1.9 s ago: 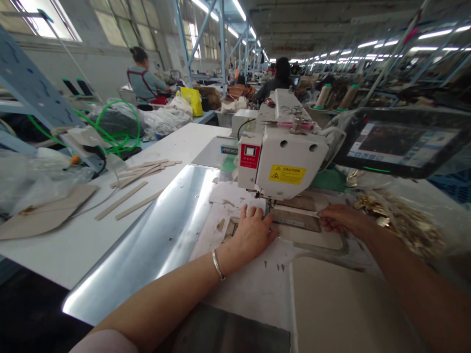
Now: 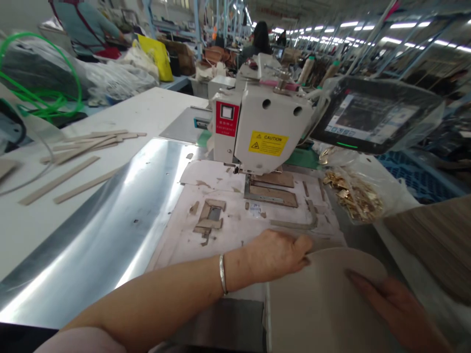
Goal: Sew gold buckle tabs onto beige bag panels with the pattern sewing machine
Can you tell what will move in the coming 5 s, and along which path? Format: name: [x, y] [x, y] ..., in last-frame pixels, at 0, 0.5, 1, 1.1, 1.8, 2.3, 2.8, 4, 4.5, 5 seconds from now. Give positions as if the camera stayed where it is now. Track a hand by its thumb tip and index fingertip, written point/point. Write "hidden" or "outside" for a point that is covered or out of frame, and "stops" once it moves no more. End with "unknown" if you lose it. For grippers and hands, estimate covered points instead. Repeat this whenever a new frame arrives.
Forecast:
beige bag panel: [327, 302] [340, 216] [287, 206] [288, 207] [279, 209] [277, 207] [277, 205] [284, 211] [284, 207] [284, 207]
beige bag panel: hidden [337, 301] [313, 272] stops
narrow beige strip: [88, 184] [88, 184] [88, 184] [88, 184] [88, 184] [88, 184] [88, 184] [88, 184] [88, 184] [103, 175]
left hand: [304, 265]/[301, 248] [302, 292]/[306, 285] [281, 252]/[267, 224] [280, 250]/[266, 222] [282, 251]/[268, 227] [281, 249]/[269, 226] [280, 247]/[269, 227] [286, 255]/[266, 232] [187, 188]/[187, 187] [92, 183]/[93, 187]
right hand: [354, 279]/[350, 282] [361, 204]/[361, 209] [299, 188]/[298, 188] [299, 188]/[298, 189] [327, 229]/[319, 224] [316, 235]/[304, 220] [310, 214]/[308, 217] unknown

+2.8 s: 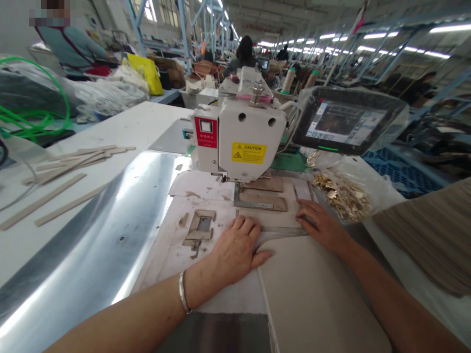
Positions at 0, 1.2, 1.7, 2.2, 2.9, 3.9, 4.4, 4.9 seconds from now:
narrow beige strip: [70, 205] [70, 205] [70, 205] [89, 192] [263, 206] [275, 204] [272, 197] [270, 197]
left hand: [272, 254]/[260, 234] [277, 262]/[257, 239] [174, 200]/[175, 200] [77, 201]/[78, 206] [250, 215]/[244, 218] [280, 214]/[275, 193] [278, 211]/[269, 188] [272, 212]/[267, 194]

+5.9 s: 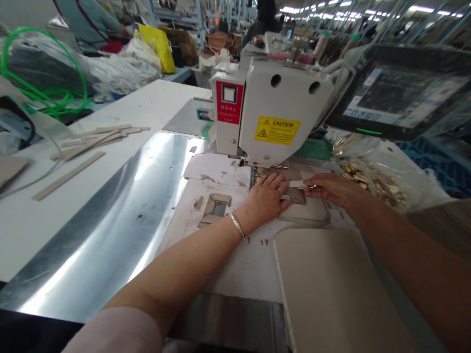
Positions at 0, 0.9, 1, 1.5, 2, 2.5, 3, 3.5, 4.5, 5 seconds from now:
beige bag panel: [298, 206] [298, 206] [298, 206] [296, 207] [297, 207] [273, 202] [245, 199] [263, 197] [292, 196] [334, 191]
beige bag panel: [327, 286] [327, 286] [327, 286] [327, 286] [327, 286] [327, 286] [327, 286] [327, 286] [327, 286] [355, 313]
narrow beige strip: [293, 183] [286, 183] [285, 184] [283, 184] [284, 185] [265, 181] [242, 179] [257, 176] [281, 180] [320, 180]
gold metal buckle: [310, 186] [306, 189] [307, 189] [308, 188] [309, 187] [289, 184] [263, 180] [280, 177] [306, 184] [392, 259]
left hand: [291, 201]/[288, 183] [306, 207]/[300, 190] [298, 205]/[292, 190] [266, 197]/[258, 188] [268, 197]/[258, 185] [249, 195]/[239, 184] [225, 190]/[217, 179] [240, 192]/[233, 178] [301, 254]/[289, 230] [302, 256]/[298, 233]
right hand: [304, 184]/[308, 181] [299, 188]/[307, 189] [301, 188]/[308, 189] [301, 187]/[306, 188] [304, 188]/[307, 188] [285, 186]/[288, 187] [262, 182]/[264, 184] [277, 180]/[280, 180] [302, 185]/[306, 186] [331, 185]/[333, 187]

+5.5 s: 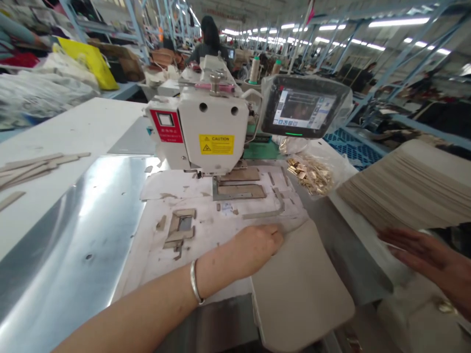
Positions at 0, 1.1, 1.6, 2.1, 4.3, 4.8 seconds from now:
beige bag panel: [296, 282] [333, 200] [254, 200] [251, 200] [248, 202] [248, 202]
beige bag panel: hidden [302, 274] [282, 260] stops
narrow beige strip: [9, 202] [9, 202] [9, 202] [9, 202] [9, 202] outside
left hand: [268, 246]/[272, 250] [278, 277]/[285, 274] [250, 240]/[239, 217] [249, 240]/[235, 216] [253, 245]/[237, 231] [6, 219]/outside
right hand: [390, 248]/[387, 234] [356, 191]/[354, 187] [268, 181]/[267, 183] [267, 178]/[270, 174] unknown

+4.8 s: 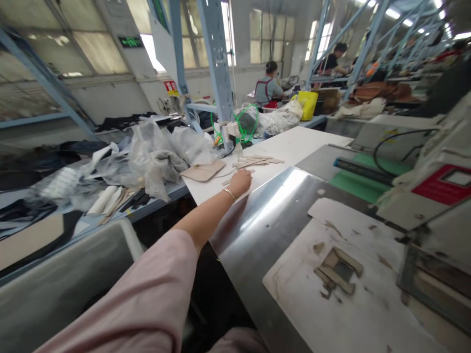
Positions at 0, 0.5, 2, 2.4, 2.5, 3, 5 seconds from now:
narrow beige strip: [235, 178] [285, 186] outside outside outside outside outside
left hand: [257, 181]/[253, 179] [279, 193]/[277, 195] outside outside outside outside [455, 312]/[422, 279]

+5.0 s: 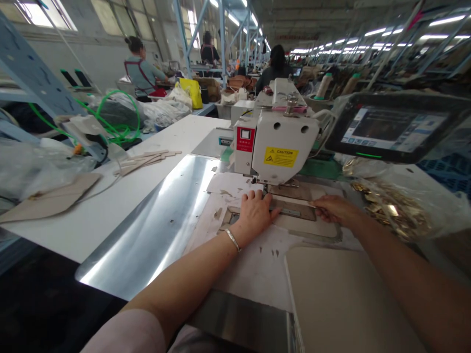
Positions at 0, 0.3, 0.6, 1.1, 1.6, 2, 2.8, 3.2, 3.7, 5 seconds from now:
beige bag panel: [303, 222] [300, 221] [284, 216] [261, 212] [275, 211] [294, 215] [299, 218] [343, 218] hidden hidden
beige bag panel: [340, 299] [340, 299] [340, 299] [340, 299] [340, 299] [340, 299] [340, 299] [342, 322] [346, 323] [389, 308]
narrow beige strip: [293, 201] [290, 200] [277, 198] [255, 193] [268, 192] [286, 196] [291, 200] [338, 207] hidden hidden
gold metal buckle: [315, 205] [308, 203] [299, 202] [275, 196] [288, 195] [307, 199] [314, 204] [380, 208] hidden hidden
left hand: [279, 208]/[269, 200] [275, 208]/[265, 199] [263, 208]/[253, 197] [244, 202]/[234, 193] [256, 201]/[245, 193] [266, 213]/[263, 198] [314, 274]/[303, 251] [320, 274]/[321, 278] [319, 275]/[319, 278] outside/[358, 313]

